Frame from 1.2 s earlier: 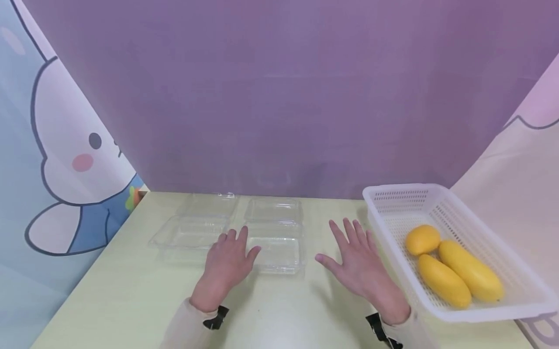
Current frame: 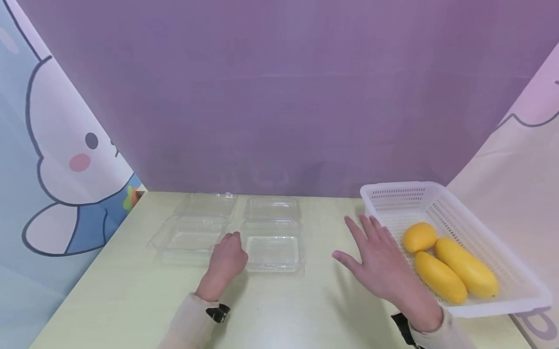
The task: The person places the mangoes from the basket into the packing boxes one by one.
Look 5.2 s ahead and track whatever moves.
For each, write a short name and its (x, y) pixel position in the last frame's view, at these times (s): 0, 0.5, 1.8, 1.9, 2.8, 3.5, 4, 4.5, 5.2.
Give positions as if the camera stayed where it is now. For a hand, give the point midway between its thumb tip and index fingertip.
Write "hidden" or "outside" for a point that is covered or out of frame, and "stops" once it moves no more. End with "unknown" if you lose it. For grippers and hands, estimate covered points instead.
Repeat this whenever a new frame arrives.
yellow mango: (440, 277) (440, 277) (440, 277) (440, 277) (440, 277) (440, 277) (440, 277) (433, 275) (428, 278)
clear plastic clamshell box: (272, 239) (274, 240) (281, 242) stops
left hand: (236, 247) (239, 240) (248, 244) stops
right hand: (339, 234) (354, 229) (403, 230) (405, 231) (418, 241) (420, 254) (421, 257) (419, 261) (414, 268)

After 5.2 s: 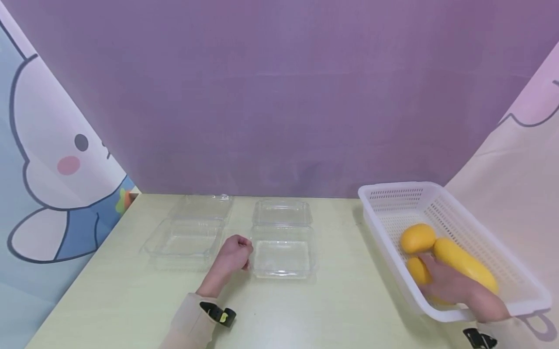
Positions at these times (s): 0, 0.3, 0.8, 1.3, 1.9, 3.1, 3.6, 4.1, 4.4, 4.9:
yellow mango: (430, 279) (430, 279) (433, 270) (430, 259) (428, 254) (420, 243) (397, 238) (370, 234) (358, 233) (335, 230)
right hand: (413, 269) (411, 265) (418, 258) (416, 248) (412, 244) (408, 230) (386, 225) (361, 220) (350, 220) (329, 219)

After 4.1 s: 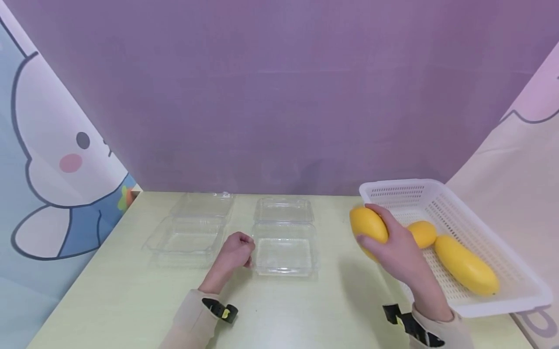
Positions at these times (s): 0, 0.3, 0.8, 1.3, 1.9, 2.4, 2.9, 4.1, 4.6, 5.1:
yellow mango: (370, 232) (359, 231) (336, 228) (320, 225) (300, 228) (290, 235) (280, 243) (270, 248) stops
right hand: (362, 218) (351, 218) (329, 217) (312, 216) (293, 220) (283, 229) (272, 239) (263, 245) (267, 249) (274, 243)

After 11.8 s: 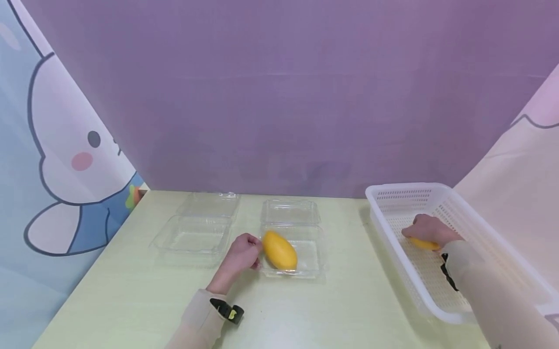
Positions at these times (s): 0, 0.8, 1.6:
yellow mango: (425, 238) (422, 231) (417, 220)

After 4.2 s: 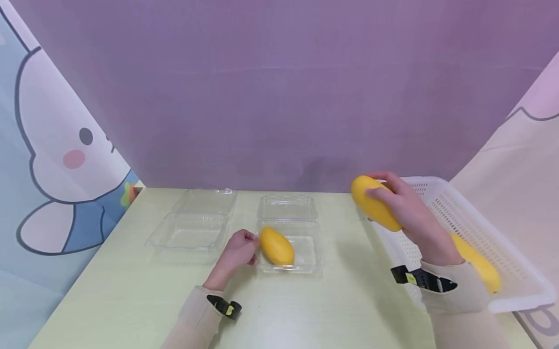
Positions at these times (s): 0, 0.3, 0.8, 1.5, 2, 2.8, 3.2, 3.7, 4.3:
yellow mango: hidden (366, 207) (347, 216) (330, 223) (317, 230) (304, 238) (301, 241) stops

